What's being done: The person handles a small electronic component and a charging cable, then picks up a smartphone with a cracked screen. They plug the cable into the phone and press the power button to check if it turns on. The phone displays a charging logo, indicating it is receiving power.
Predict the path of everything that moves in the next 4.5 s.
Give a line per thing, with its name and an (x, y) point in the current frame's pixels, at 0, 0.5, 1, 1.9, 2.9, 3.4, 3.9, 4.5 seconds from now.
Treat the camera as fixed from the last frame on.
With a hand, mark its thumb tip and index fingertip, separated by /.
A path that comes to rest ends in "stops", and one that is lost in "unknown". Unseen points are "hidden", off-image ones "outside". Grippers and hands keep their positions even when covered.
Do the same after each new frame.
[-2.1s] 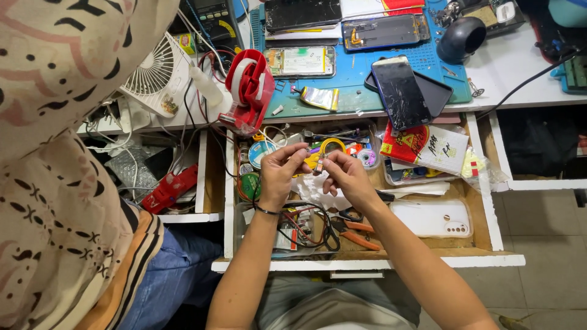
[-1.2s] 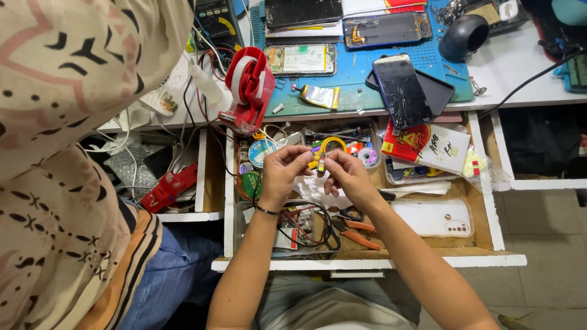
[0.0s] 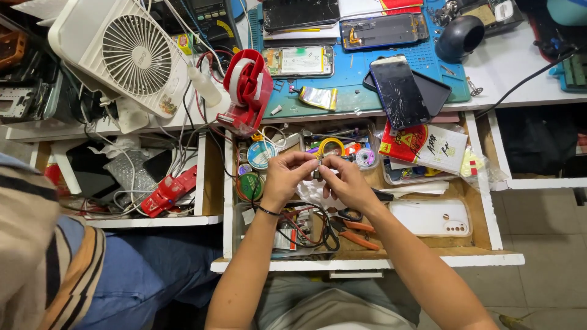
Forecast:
left hand: (318, 162)/(315, 154) (317, 163)/(316, 158) (316, 163)/(316, 162) (316, 163)/(316, 159) (320, 159)/(319, 158) (326, 168)/(323, 171) (322, 167)/(317, 163) (321, 168)/(319, 168)
right hand: (323, 168)/(320, 175) (323, 169)/(320, 175) (321, 167)/(317, 173) (320, 167)/(317, 173) (329, 156)/(325, 166) stops

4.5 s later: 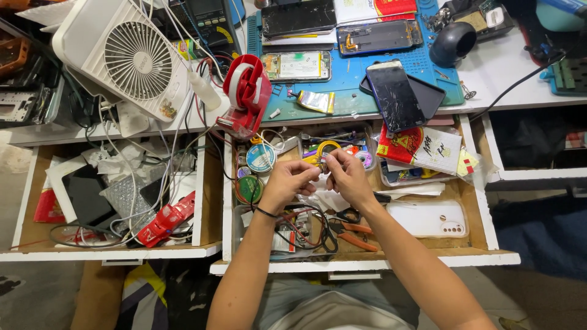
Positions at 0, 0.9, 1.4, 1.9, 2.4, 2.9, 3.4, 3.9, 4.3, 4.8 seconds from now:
blue smartphone with cracked screen: (395, 96) (395, 96) (395, 96) (395, 96) (395, 96) (395, 96) (395, 96) (387, 90) (386, 86) (374, 128)
left hand: (320, 171)/(317, 171) (319, 173)/(318, 173) (322, 173)/(319, 176) (320, 170)/(318, 172) (317, 168)/(313, 163) (314, 167)/(313, 160) (311, 164)/(311, 158) stops
right hand: (329, 156)/(323, 167) (325, 161)/(320, 170) (321, 161)/(319, 174) (323, 160)/(318, 170) (322, 159)/(318, 168) (322, 158)/(319, 170) (333, 153)/(319, 168) (374, 110)/(405, 71) (376, 114)/(406, 67) (362, 143)/(390, 98)

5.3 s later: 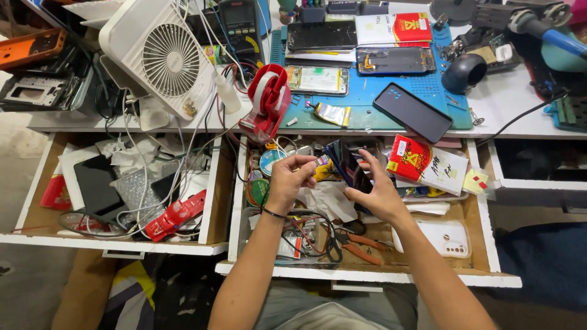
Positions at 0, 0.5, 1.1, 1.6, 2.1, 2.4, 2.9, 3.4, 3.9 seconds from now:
blue smartphone with cracked screen: (348, 167) (348, 168) (347, 168) (347, 166) (344, 167) (340, 168) (341, 169) (335, 176) (336, 179)
left hand: (316, 164)/(316, 159) (316, 163)/(316, 158) (315, 164)/(316, 159) (315, 165)/(315, 159) (313, 165)/(315, 159) (314, 166)/(314, 160) (315, 158)/(311, 150) (318, 171)/(309, 135) (319, 168)/(297, 129)
right hand: (346, 191)/(361, 148) (346, 194)/(360, 151) (345, 194)/(358, 151) (343, 197)/(358, 153) (341, 193)/(357, 153) (338, 196)/(353, 155) (336, 197)/(353, 156) (333, 206)/(344, 161) (338, 205)/(344, 162)

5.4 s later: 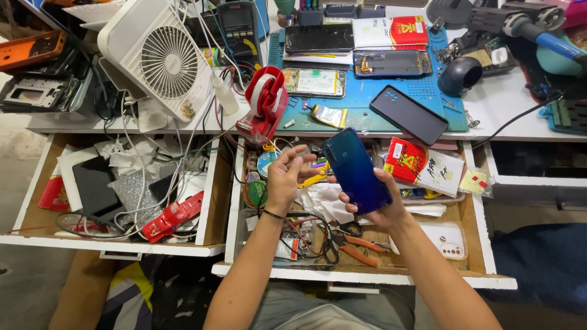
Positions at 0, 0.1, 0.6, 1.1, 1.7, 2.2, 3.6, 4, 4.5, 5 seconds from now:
blue smartphone with cracked screen: (357, 171) (357, 171) (339, 175) (344, 172) (362, 171) (358, 173) (358, 176) (364, 180) (353, 182) (362, 186)
left hand: (300, 159)/(304, 147) (297, 164)/(302, 143) (331, 173)/(332, 163) (262, 143)/(265, 137) (258, 121)/(253, 125) (246, 128)/(243, 135) (253, 134)/(255, 122) (257, 153)/(222, 133) (342, 191)/(302, 143) (356, 180)/(332, 133)
right hand: (376, 166)/(344, 163) (374, 167)/(345, 162) (343, 182)/(359, 152) (336, 164)/(335, 163) (359, 159)/(355, 160) (356, 161)/(352, 160) (357, 165)/(353, 173) (369, 168)/(354, 177) (363, 166)/(364, 150) (366, 163)/(372, 155)

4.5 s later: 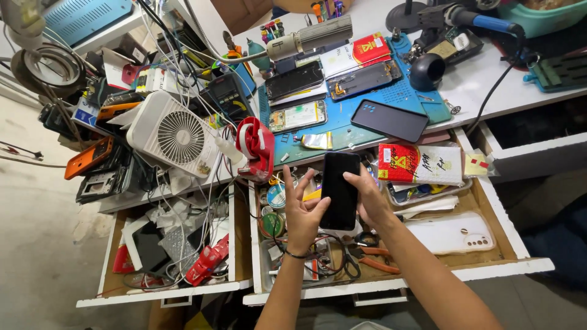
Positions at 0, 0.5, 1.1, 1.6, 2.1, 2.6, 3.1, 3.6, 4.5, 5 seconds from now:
left hand: (328, 201)/(282, 169) (328, 188)/(300, 154) (340, 195)/(304, 165) (345, 196)/(309, 166) (335, 193)/(302, 165) (310, 174)/(319, 168) (326, 174)/(328, 175) stops
right hand: (342, 174)/(343, 160) (346, 171)/(352, 162) (345, 168)/(352, 163) (344, 166)/(353, 165) (343, 168)/(352, 167) (337, 173)/(346, 171) (337, 174)/(343, 170) (334, 175)/(343, 170) (331, 175)/(341, 171) (330, 178)/(342, 172)

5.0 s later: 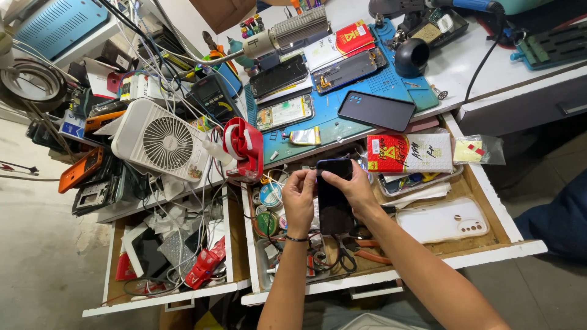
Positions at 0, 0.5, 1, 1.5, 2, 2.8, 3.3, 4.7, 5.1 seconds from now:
blue smartphone with cracked screen: (335, 196) (336, 196) (337, 197) (338, 197) (338, 197) (335, 207) (351, 204) (381, 179) (370, 181)
left hand: (312, 171)/(315, 172) (313, 171)/(316, 173) (312, 171)/(316, 173) (313, 172)/(316, 174) (315, 172)/(318, 173) (315, 181)/(320, 182) (334, 178)/(337, 159) (394, 192)/(390, 160) (382, 206)/(362, 170)
right hand: (319, 174)/(331, 166) (319, 173)/(332, 168) (320, 172)/(334, 169) (320, 172)/(335, 168) (323, 172)/(333, 166) (324, 181)/(321, 176) (345, 168)/(341, 180) (383, 151)/(368, 155) (384, 153)/(371, 157)

